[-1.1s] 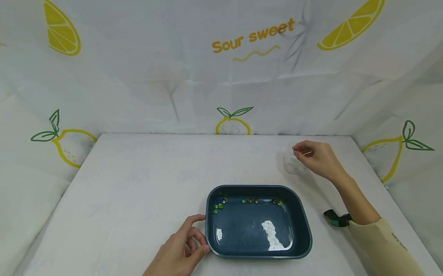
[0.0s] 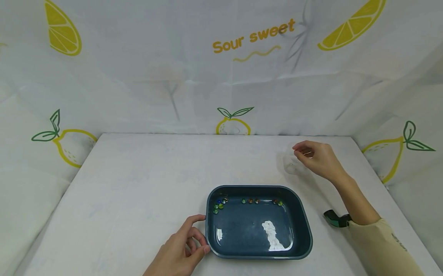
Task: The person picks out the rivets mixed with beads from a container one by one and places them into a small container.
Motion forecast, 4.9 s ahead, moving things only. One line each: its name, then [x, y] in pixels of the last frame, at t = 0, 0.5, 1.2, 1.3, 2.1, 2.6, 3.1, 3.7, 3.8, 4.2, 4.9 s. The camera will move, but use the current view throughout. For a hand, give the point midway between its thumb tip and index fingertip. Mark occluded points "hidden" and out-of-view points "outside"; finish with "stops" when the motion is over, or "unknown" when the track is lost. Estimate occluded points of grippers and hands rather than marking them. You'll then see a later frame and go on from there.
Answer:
right hand: [301, 152] [300, 151] [296, 150] [295, 150] [285, 157] [275, 163] [262, 174] [246, 189] [245, 191] [241, 194] [234, 202]

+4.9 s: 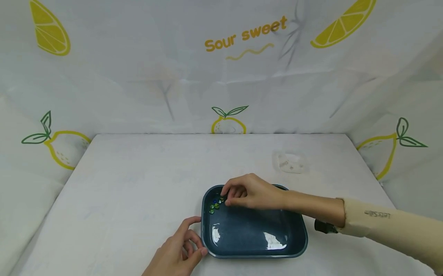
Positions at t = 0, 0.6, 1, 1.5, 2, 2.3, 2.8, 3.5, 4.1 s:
small metal rivet: [222, 199] [222, 199] [222, 199] [225, 205] [231, 207] [234, 207] [235, 212] [235, 211] [233, 207]
right hand: [229, 202] [228, 206] [229, 207] [232, 210] [235, 212] [238, 211] [241, 215] [241, 214] [239, 210]

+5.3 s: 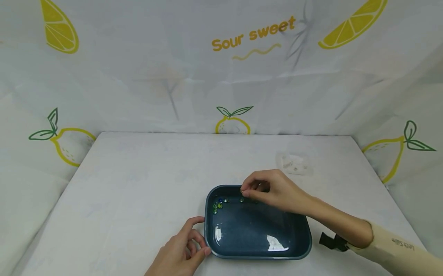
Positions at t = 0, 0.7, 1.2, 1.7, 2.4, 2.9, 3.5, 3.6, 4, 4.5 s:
small metal rivet: [242, 192] [252, 178] [263, 164] [279, 153] [295, 143] [297, 145] [296, 147] stops
right hand: [249, 196] [260, 181] [272, 169] [287, 156] [303, 146] [305, 147] [304, 149] stops

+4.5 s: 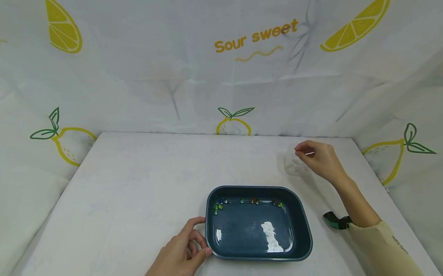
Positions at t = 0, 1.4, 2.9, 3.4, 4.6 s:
right hand: [303, 153] [301, 150] [285, 158] [274, 168] [250, 186]

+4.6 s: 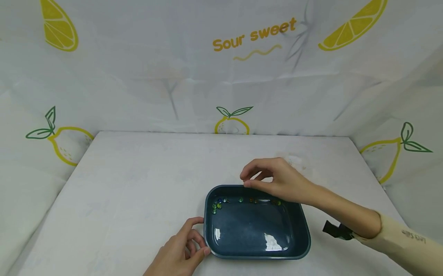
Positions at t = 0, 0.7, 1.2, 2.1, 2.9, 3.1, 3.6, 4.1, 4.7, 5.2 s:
small metal rivet: [228, 201] [228, 201] [228, 201] hidden hidden [228, 202] [231, 206] [234, 214] stops
right hand: [249, 185] [238, 196] [234, 201] [234, 209] [233, 210] [233, 209] [237, 212] [240, 217] stops

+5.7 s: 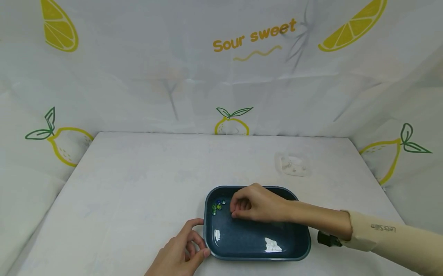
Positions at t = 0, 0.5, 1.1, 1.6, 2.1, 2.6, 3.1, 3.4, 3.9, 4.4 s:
small metal rivet: [231, 213] [234, 205] [239, 198] [245, 190] [253, 182] [266, 170] [280, 157] [287, 152] [295, 150] [296, 152]
right hand: [238, 216] [240, 209] [245, 202] [252, 195] [261, 186] [275, 174] [287, 161] [295, 155] [302, 153] [303, 156]

